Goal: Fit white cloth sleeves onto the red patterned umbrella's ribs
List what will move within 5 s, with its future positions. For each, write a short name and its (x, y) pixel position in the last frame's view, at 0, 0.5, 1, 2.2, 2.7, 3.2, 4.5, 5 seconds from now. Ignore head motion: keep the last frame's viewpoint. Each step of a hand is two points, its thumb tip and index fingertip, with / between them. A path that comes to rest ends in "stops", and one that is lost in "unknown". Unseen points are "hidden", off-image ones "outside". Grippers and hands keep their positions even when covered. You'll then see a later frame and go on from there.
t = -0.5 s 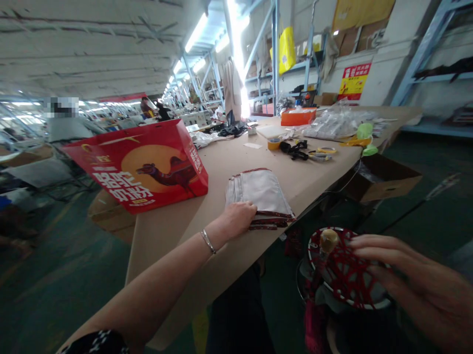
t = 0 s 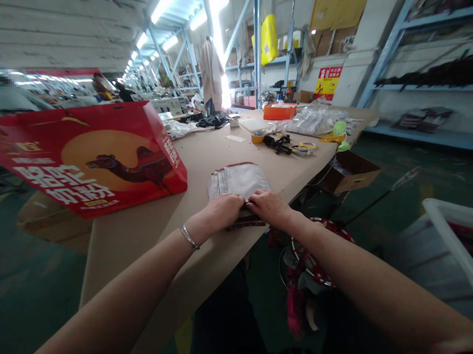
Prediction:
red patterned cloth sleeve with white lining: (244, 184) (241, 181) (245, 184) (316, 229) (309, 240) (303, 247) (329, 259) (340, 263)
left hand: (237, 206)/(239, 209) (237, 191)/(238, 194) (239, 196)/(242, 197) (305, 216)/(306, 222) unknown
right hand: (248, 205)/(251, 205) (245, 195)/(247, 199) (264, 192)/(257, 188) unknown

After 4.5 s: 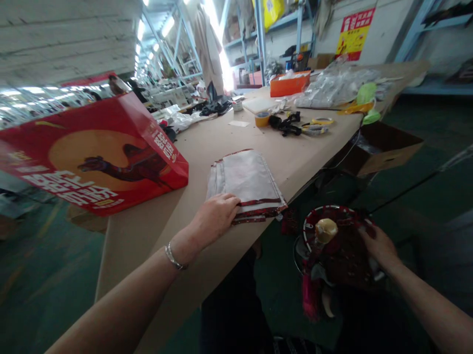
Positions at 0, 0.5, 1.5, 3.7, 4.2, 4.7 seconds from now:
red patterned cloth sleeve with white lining: (346, 254) (348, 288) stops
red patterned cloth sleeve with white lining: (250, 181) (244, 176) (264, 201) (327, 229) (315, 228) hidden
left hand: (239, 206)/(240, 208) (237, 199)/(238, 205) (237, 236)/(239, 241) (322, 242)/(321, 233) (291, 229)/(295, 230) (235, 211)/(237, 206)
right hand: (361, 226)/(363, 224) (255, 205)/(252, 199) (301, 228)/(289, 218) unknown

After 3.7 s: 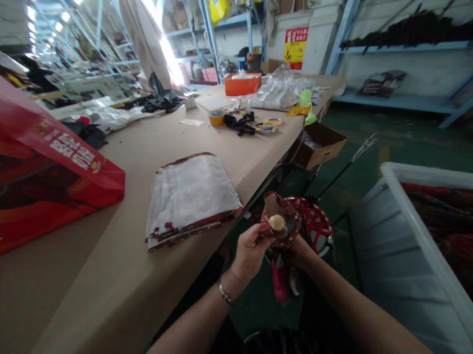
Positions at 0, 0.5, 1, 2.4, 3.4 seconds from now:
red patterned cloth sleeve with white lining: (281, 224) (269, 226) hidden (278, 267) hidden
red patterned cloth sleeve with white lining: (200, 191) (200, 191) (200, 191) (189, 189) (188, 190)
left hand: (274, 239)/(274, 230) (240, 236)/(246, 235) (178, 228)/(181, 222) (172, 222)/(175, 231) (119, 190)/(114, 185)

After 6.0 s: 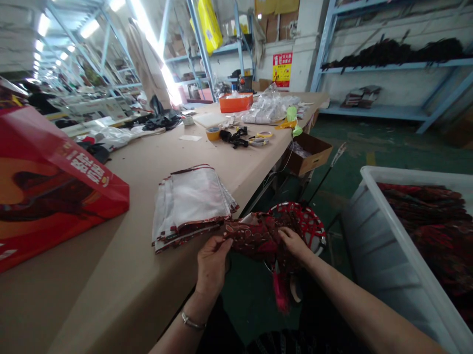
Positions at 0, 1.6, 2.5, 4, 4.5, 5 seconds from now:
red patterned cloth sleeve with white lining: (259, 237) hidden (276, 259) hidden hidden hidden
red patterned cloth sleeve with white lining: (197, 198) (197, 198) (191, 195) (273, 241) (272, 248) (273, 247)
left hand: (232, 241)/(229, 244) (188, 230)/(192, 219) (168, 207)/(176, 204) (266, 241)/(265, 247) (267, 239)/(276, 246) (255, 228)/(259, 229)

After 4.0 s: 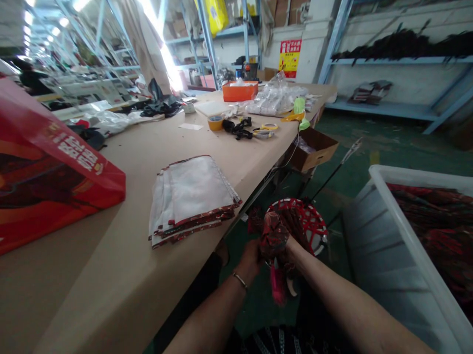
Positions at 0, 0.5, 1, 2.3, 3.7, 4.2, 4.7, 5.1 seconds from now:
red patterned cloth sleeve with white lining: (274, 236) (274, 247) (277, 246) (274, 236) (269, 232) (300, 230) (250, 292) (250, 292)
left hand: (267, 235)/(265, 242) (268, 234)/(277, 242) (259, 223)/(262, 225) (236, 214)/(235, 221) (250, 218)/(252, 221) (182, 221)/(186, 216) (186, 226)/(193, 222) (184, 220)/(190, 222)

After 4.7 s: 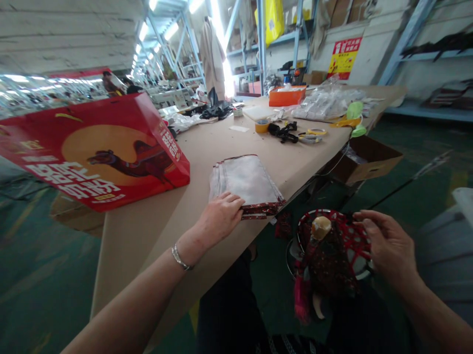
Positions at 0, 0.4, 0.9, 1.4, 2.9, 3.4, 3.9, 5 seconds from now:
red patterned cloth sleeve with white lining: (250, 183) (247, 182) (241, 179) (239, 173) (314, 240) (309, 212) (308, 237) (334, 266)
left hand: (242, 210)/(246, 209) (239, 206)/(243, 209) (228, 200)/(235, 201) (212, 178)/(208, 172) (299, 230)/(298, 227) (294, 208)/(295, 206) (294, 227)/(293, 221) (238, 206)/(242, 211)
right hand: (364, 223)/(359, 215) (270, 219)/(263, 219) (260, 176)/(255, 171) (259, 186)/(255, 170) unknown

